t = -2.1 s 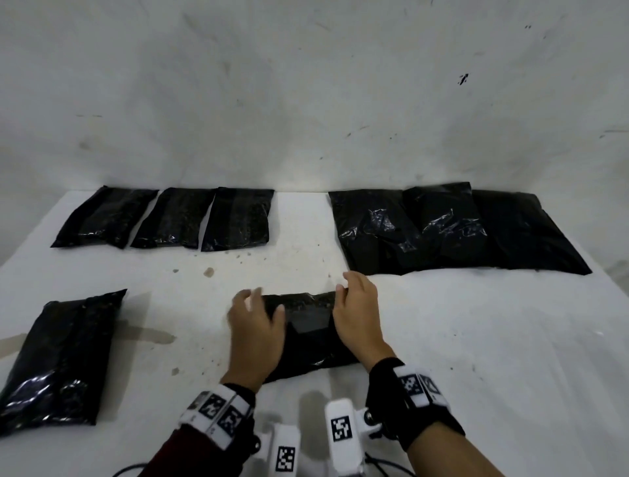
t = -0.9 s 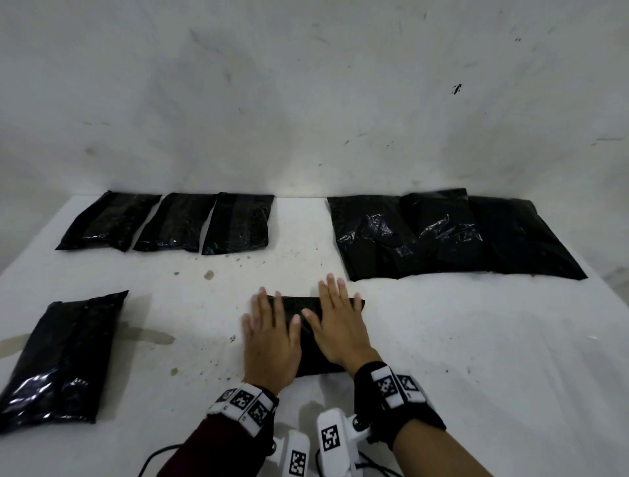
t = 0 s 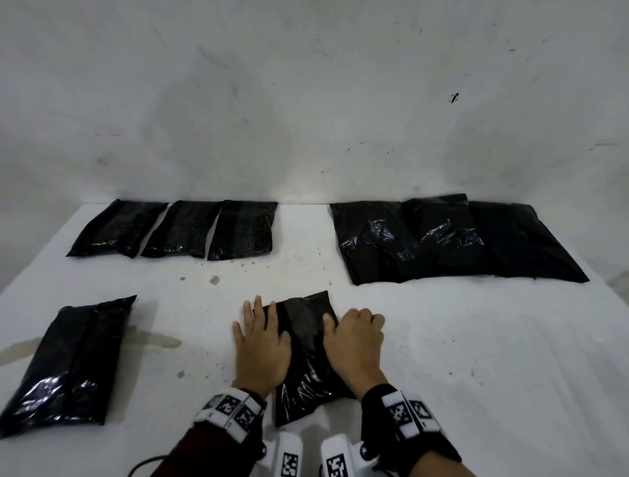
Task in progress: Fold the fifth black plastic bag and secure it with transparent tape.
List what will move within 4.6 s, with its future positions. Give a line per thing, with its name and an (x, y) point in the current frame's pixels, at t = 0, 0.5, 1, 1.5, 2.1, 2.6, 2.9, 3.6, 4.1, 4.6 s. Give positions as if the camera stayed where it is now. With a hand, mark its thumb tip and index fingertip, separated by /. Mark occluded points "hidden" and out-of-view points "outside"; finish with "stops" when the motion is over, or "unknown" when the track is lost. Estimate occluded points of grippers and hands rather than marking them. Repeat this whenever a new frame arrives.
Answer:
small folded black plastic bag: (307, 354) (305, 351) (296, 338) (294, 338) (298, 339) (296, 334) (289, 333) (311, 235) (303, 222) (302, 228)
left hand: (293, 322)/(275, 297) (293, 324)/(280, 305) (297, 317)/(280, 299) (295, 320)/(289, 292) (291, 334)/(254, 306) (276, 342)/(228, 314) (285, 344)/(257, 345) (310, 249)/(279, 215) (285, 260)/(290, 230) (351, 260)/(344, 268)
right hand: (324, 313)/(342, 313) (325, 314)/(324, 298) (333, 299)/(337, 279) (299, 316)/(302, 292) (330, 308)/(344, 303) (346, 324)/(334, 302) (327, 320)/(333, 308) (332, 246)/(335, 237) (322, 240)/(325, 228) (428, 262)/(438, 266)

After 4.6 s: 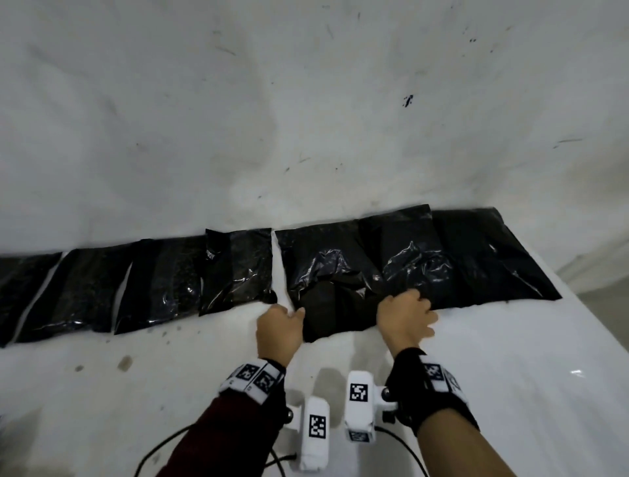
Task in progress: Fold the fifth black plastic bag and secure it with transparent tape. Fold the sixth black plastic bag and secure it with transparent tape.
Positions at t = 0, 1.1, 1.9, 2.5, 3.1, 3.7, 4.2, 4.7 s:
glossy black plastic bag: (332, 278) (363, 272) (344, 381) (357, 408) (354, 405) (351, 408) (351, 408) (357, 418)
left hand: (302, 308)/(294, 324) (287, 240)/(292, 240) outside/(291, 470) (305, 473)/(289, 448) outside/(334, 434) outside/(324, 422) outside/(311, 422) outside/(301, 433)
right hand: (392, 300)/(404, 301) (443, 209)/(449, 217) (425, 439)/(428, 446) (433, 435)/(421, 409) outside/(376, 438) outside/(398, 407) outside/(411, 412) outside/(409, 417)

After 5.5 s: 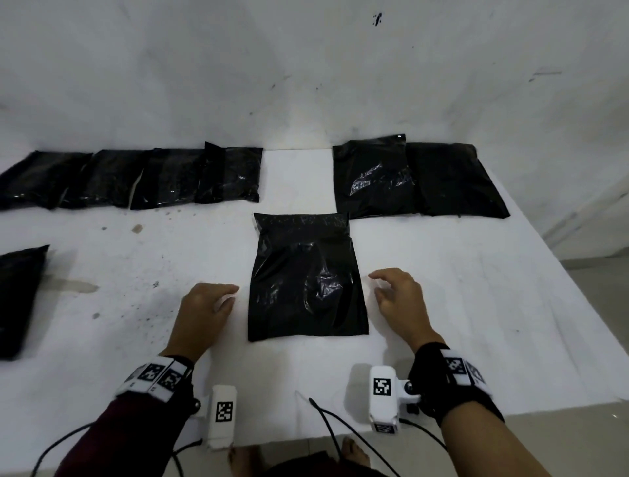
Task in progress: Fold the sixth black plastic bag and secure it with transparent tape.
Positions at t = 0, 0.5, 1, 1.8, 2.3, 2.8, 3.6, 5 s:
glossy black plastic bag: (306, 275) (306, 277) (307, 276) (308, 278) (308, 270) (308, 267) (304, 254) (301, 259)
left hand: (225, 302)/(231, 289) (248, 290)/(252, 290) (252, 288)/(253, 293) (253, 297)/(255, 297) (254, 289)/(259, 290) (251, 279)/(253, 279) (253, 275)/(259, 273) (243, 293)/(238, 291)
right hand: (382, 292)/(371, 277) (368, 293)/(361, 287) (375, 289)/(359, 285) (368, 291)/(359, 285) (372, 287)/(359, 283) (361, 296)/(356, 290) (357, 283)/(364, 285) (356, 263)/(369, 276)

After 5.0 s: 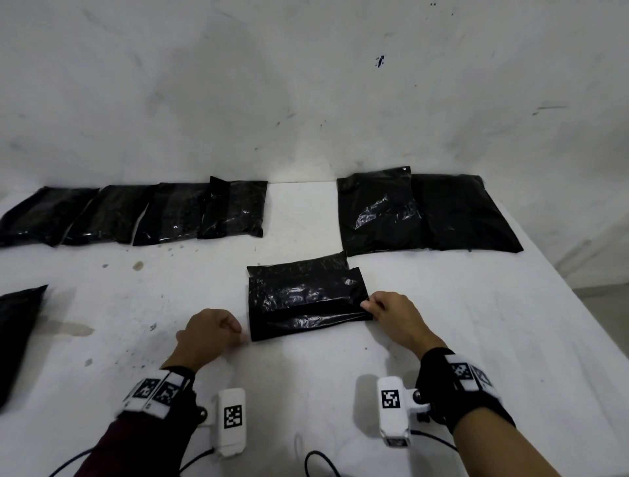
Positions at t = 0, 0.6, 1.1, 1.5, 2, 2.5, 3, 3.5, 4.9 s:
left hand: (244, 336)/(238, 335) (318, 299)/(301, 289) (302, 293)/(293, 263) (296, 293)/(270, 266) (266, 289)/(262, 270) (411, 321)/(384, 278) (450, 338)/(414, 295) (435, 335)/(411, 297) (438, 335)/(413, 294)
right hand: (362, 302)/(377, 318) (360, 268)/(359, 255) (309, 285)/(317, 254) (311, 282)/(329, 253) (334, 275)/(344, 254) (427, 292)/(428, 272) (486, 292)/(491, 280) (468, 300)/(465, 281) (480, 308)/(471, 307)

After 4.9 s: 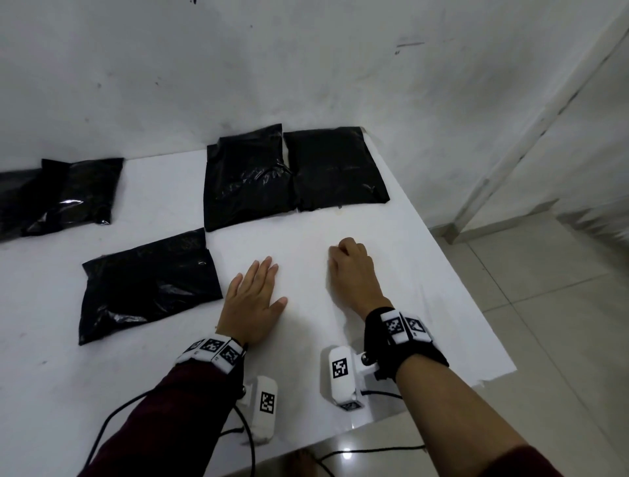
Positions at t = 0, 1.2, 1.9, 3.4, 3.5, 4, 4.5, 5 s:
strip of transparent tape: hidden hidden (342, 322) (336, 312) (336, 313) (341, 336) (364, 349) (410, 369)
left hand: (283, 300)/(275, 261) (284, 299)/(276, 263) (284, 300)/(276, 263) (284, 300)/(276, 264) (283, 300)/(276, 263) (298, 301)/(283, 273) (349, 349)/(349, 350) (352, 382)/(356, 362)
right hand: (341, 264)/(336, 264) (339, 253)/(332, 253) (339, 255)/(331, 253) (332, 255)/(322, 259) (338, 256)/(326, 262) (357, 261)/(344, 265) (386, 256)/(375, 262) (391, 239)/(391, 252)

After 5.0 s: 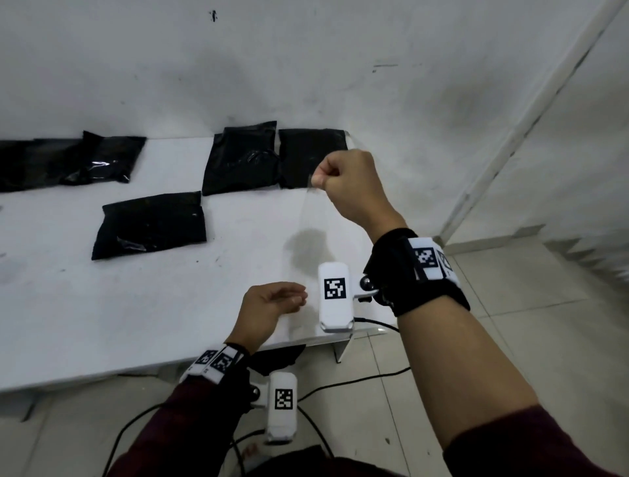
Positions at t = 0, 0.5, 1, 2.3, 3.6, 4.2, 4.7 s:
glossy black plastic bag: (151, 224) (151, 224) (151, 224) (151, 224) (150, 218) (169, 223) (160, 217)
strip of transparent tape: (310, 251) (319, 195) (257, 180) (139, 210) (156, 208) (180, 207) (166, 200)
left hand: (294, 305)/(300, 292) (282, 277)/(293, 274) (203, 275)/(208, 273) (72, 220)/(75, 235) (170, 198)/(178, 191) (191, 197)/(192, 198) (170, 183)/(187, 185)
right hand: (319, 180)/(320, 190) (332, 87)/(331, 106) (311, 94)/(321, 109) (226, 197)/(222, 206) (226, 208)/(218, 208) (227, 203)/(221, 203) (196, 201)/(190, 203)

